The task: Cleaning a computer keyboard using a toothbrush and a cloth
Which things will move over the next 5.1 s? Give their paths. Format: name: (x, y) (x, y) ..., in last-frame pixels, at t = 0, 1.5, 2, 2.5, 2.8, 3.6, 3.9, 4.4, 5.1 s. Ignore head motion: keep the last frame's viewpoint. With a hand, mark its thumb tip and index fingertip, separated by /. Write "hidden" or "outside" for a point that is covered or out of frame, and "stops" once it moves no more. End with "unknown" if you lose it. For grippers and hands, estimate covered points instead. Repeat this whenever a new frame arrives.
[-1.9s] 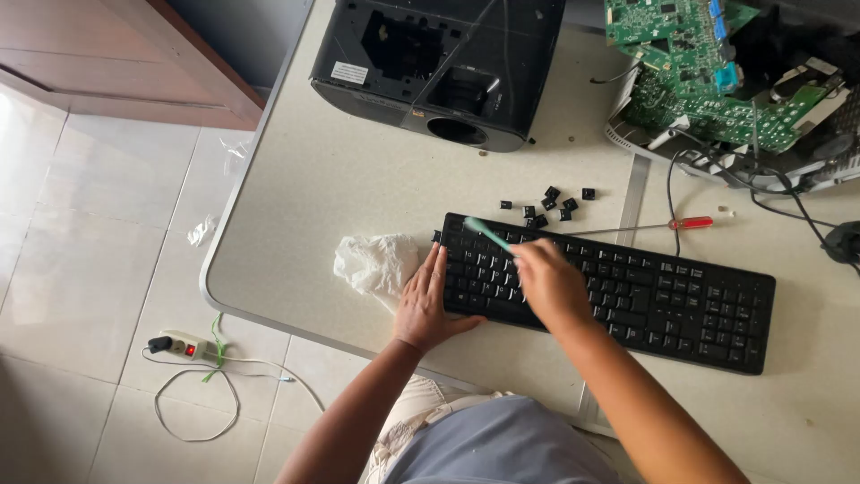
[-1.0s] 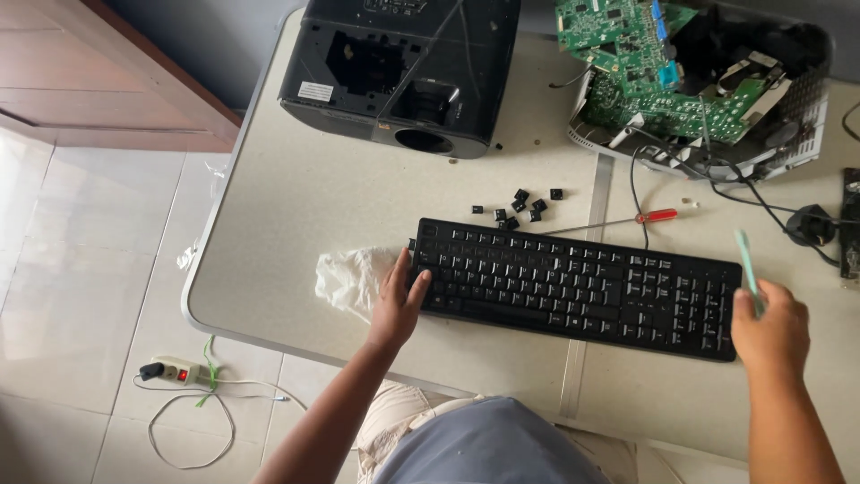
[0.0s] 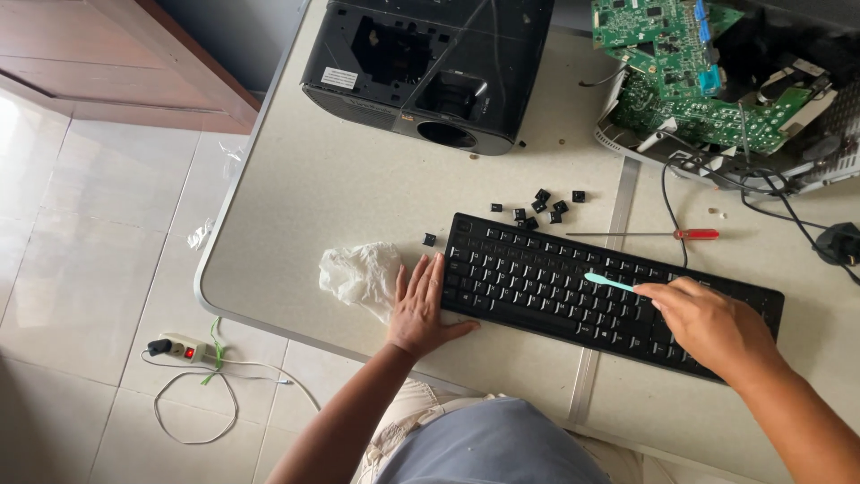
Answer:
mint green toothbrush: (622, 286) (526, 252) (516, 251) (527, 255) (536, 256) (530, 252) (543, 256) (554, 262) (560, 263)
right hand: (661, 311)/(639, 290) (563, 263)/(545, 260) (546, 266)/(532, 259) (556, 272)/(541, 262) (568, 271)/(552, 263) (561, 266)/(544, 257) (569, 270)/(555, 259) (575, 276)/(564, 264) (583, 281)/(570, 266)

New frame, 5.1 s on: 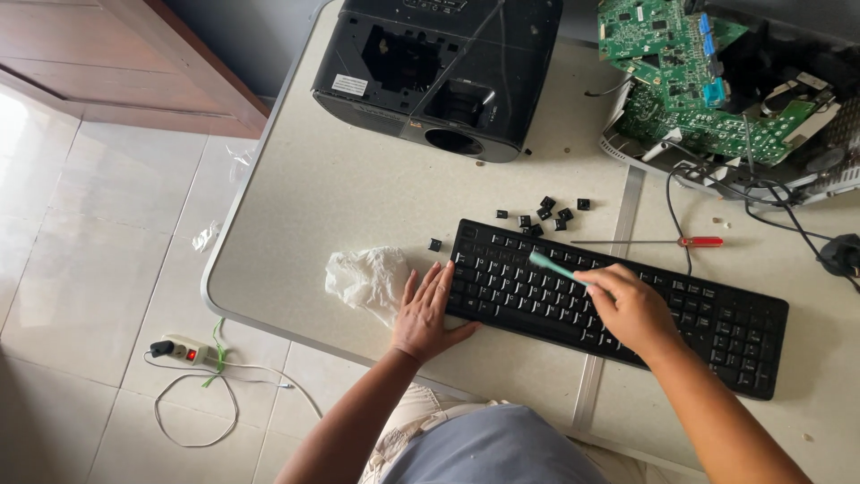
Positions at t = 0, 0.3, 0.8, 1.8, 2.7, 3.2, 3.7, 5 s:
mint green toothbrush: (564, 272) (590, 275) (596, 280) (618, 253) outside outside outside (561, 268)
green circuit board with blue ports: (665, 48) (665, 48) (665, 48) (665, 48) outside outside outside outside
right hand: (587, 289)/(574, 275) (614, 294)/(601, 278) (630, 296)/(613, 285) (641, 269)/(633, 250) outside outside outside (581, 278)/(579, 270)

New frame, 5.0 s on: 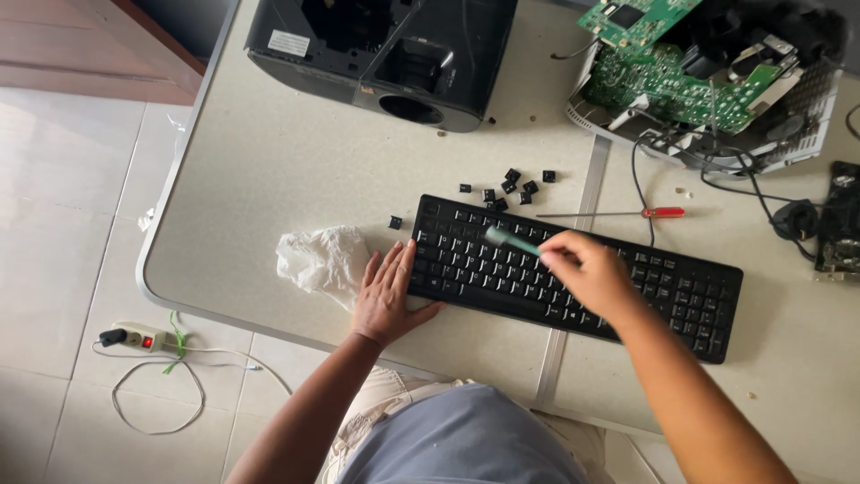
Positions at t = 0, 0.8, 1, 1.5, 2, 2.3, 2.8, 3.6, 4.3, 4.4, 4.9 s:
mint green toothbrush: (524, 246) (484, 331) (502, 339) stops
black keyboard: (571, 277) (571, 277) (571, 277) (571, 277) (571, 277) (571, 277) (571, 277) (570, 301) (585, 280) stops
white cloth: (322, 261) (317, 252) (384, 272) (534, 246) (440, 243) (415, 206) (454, 206) (672, 281) (721, 308) (692, 300) (602, 271)
left hand: (444, 308)/(411, 242) (343, 268)/(319, 235) (384, 286)/(367, 256) (451, 308)/(412, 230) (449, 305)/(415, 236) (448, 303)/(414, 235) (451, 305)/(417, 235) (442, 309)/(418, 252) (442, 264)/(434, 227) stops
right hand: (543, 257)/(541, 249) (500, 337)/(492, 326) (475, 343)/(479, 293) (548, 257)/(535, 252) (430, 224)/(425, 217) (436, 218)/(418, 215) (471, 220)/(447, 204) (686, 291)/(686, 258) (733, 324)/(731, 293) (703, 313)/(701, 284) (612, 287)/(600, 267)

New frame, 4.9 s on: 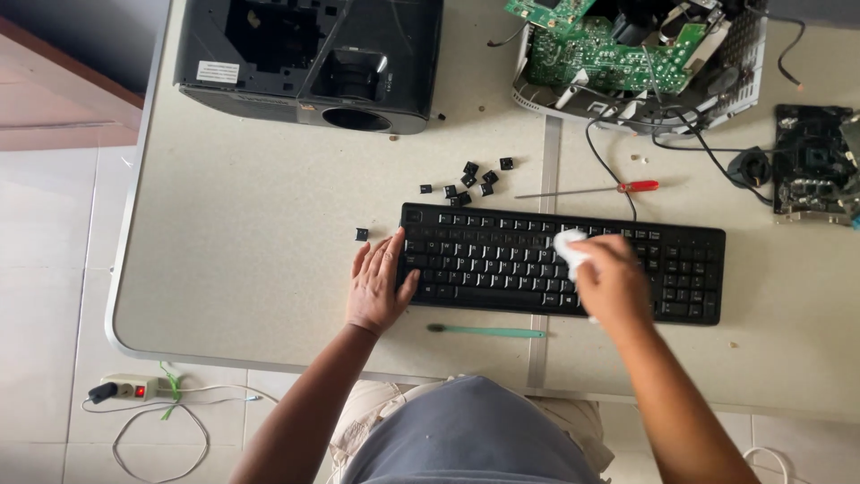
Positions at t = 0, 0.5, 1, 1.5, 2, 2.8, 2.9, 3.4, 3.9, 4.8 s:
mint green toothbrush: (488, 331) (488, 331) (480, 331) (553, 297) (579, 256) (595, 238) (586, 257) (554, 247) (545, 242) (524, 240)
white cloth: (572, 251) (502, 252) (365, 289) (351, 286) stops
left hand: (419, 272)/(400, 230) (421, 274)/(405, 233) (351, 290)/(350, 268) (433, 307)/(393, 252) stops
right hand: (586, 265)/(571, 247) (507, 262)/(495, 251) (494, 349)/(489, 324) (591, 319)/(586, 310) (617, 264)/(612, 260) (627, 265)/(616, 245) (615, 281)/(607, 262) (584, 266)/(573, 251) (583, 255)/(570, 244) (562, 251)/(545, 245)

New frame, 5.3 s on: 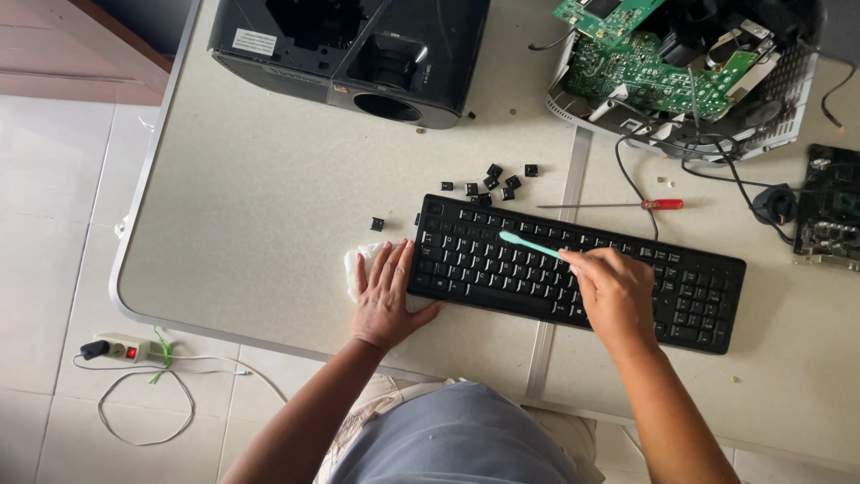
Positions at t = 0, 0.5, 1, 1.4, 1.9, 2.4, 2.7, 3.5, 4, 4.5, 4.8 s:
mint green toothbrush: (539, 247) (464, 231) (469, 233) (470, 225) (453, 235) (475, 233) (488, 237) (493, 232) (497, 238) (504, 207) (489, 231)
right hand: (576, 266)/(562, 257) (493, 247)/(482, 235) (506, 246)/(491, 238) (501, 240)/(489, 229) (486, 243)/(472, 236) (511, 240)/(499, 235) (525, 242)/(513, 238) (528, 242)/(516, 233) (527, 244)/(518, 237) (533, 227)/(523, 217) (524, 241)/(512, 235)

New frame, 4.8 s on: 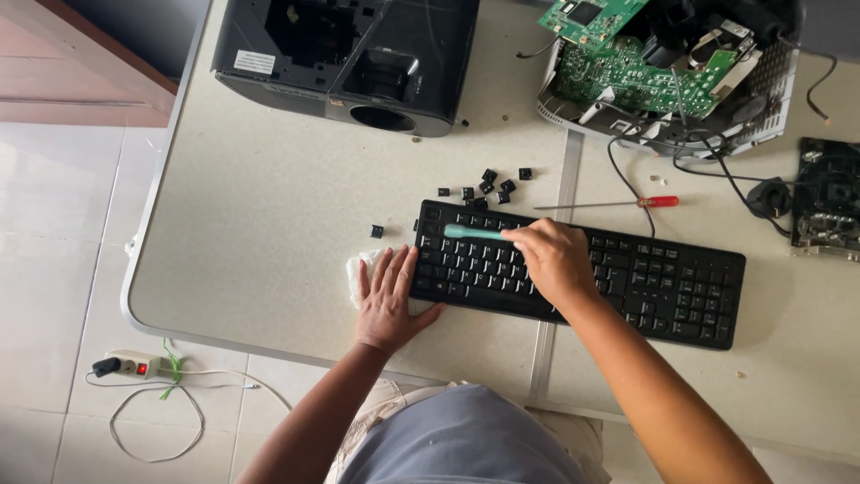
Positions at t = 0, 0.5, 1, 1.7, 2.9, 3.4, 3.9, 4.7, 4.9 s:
mint green toothbrush: (484, 234) (500, 229) (507, 236) (524, 228) (542, 244) (540, 233) (592, 266) (559, 256) (571, 245)
left hand: (443, 310)/(414, 249) (442, 308)/(415, 249) (441, 308)/(421, 251) (439, 305)/(435, 259) (439, 303)/(433, 258) (439, 304)/(433, 258) (454, 306)/(441, 257) (455, 307)/(449, 258) (457, 307)/(449, 259)
right hand: (519, 242)/(506, 236) (537, 244)/(518, 235) (545, 252)/(529, 245) (554, 242)/(541, 233) (581, 259)/(568, 251) (568, 250)/(556, 238) (611, 302)/(607, 286) (594, 281)/(577, 268) (617, 256)/(598, 249)

